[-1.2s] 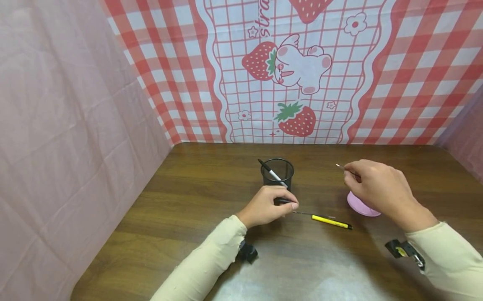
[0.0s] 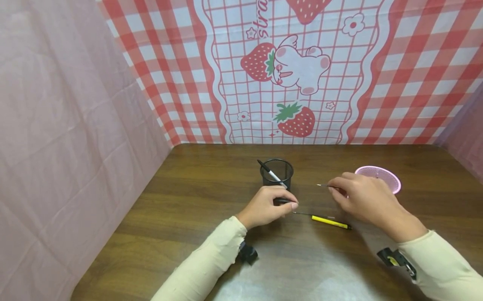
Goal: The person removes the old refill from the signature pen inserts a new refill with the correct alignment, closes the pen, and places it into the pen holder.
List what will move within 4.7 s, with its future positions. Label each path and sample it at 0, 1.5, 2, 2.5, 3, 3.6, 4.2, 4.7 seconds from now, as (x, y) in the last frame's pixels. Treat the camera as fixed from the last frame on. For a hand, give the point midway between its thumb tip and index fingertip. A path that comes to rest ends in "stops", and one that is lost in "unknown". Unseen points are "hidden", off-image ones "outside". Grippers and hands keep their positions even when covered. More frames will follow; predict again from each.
thin pen refill: (325, 186) (309, 198) (306, 200) (303, 201) (303, 200) (308, 196) stops
left hand: (301, 204) (302, 200) (302, 201) (302, 201) (300, 200) stops
right hand: (331, 189) (317, 201) (314, 202) (309, 202) (310, 203) (325, 198) (321, 198) (319, 199)

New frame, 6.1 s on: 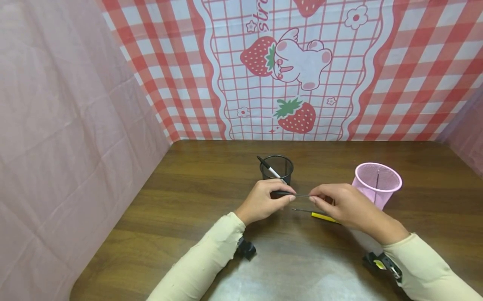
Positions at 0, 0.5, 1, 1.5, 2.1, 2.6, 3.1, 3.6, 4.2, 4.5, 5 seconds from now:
right hand: (314, 199) (312, 200) (311, 201) (311, 202) (312, 200) (313, 201) (317, 200) (326, 213) (328, 218) (330, 218) (332, 218)

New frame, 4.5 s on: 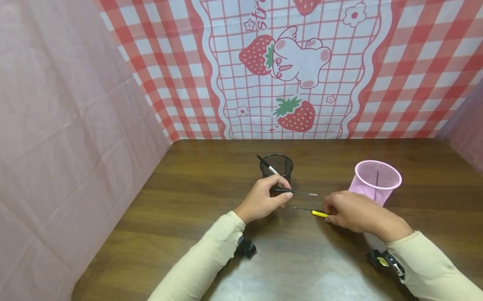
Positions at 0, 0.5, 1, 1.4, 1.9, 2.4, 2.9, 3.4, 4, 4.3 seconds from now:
yellow pen barrel: (322, 215) (322, 214) (321, 214) (320, 214) (319, 213) (318, 206) (317, 202) (317, 198) (320, 194) (320, 193)
right hand: (330, 217) (333, 217) (333, 218) (333, 217) (330, 215) (326, 211) (325, 207) (326, 202) (330, 198) (330, 196)

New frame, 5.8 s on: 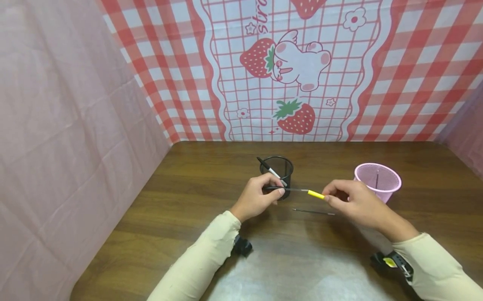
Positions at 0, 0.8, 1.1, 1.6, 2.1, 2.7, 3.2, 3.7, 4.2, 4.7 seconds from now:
black pen grip section: (273, 188) (276, 189) (278, 190) (279, 192) stops
yellow pen barrel: (319, 196) (318, 196) (318, 197) (316, 198) (314, 199) (312, 199) stops
left hand: (287, 189) (290, 192) (292, 193) (294, 193) (294, 195) (298, 196) stops
right hand: (328, 198) (326, 199) (325, 199) (321, 199) (319, 199) (317, 200) stops

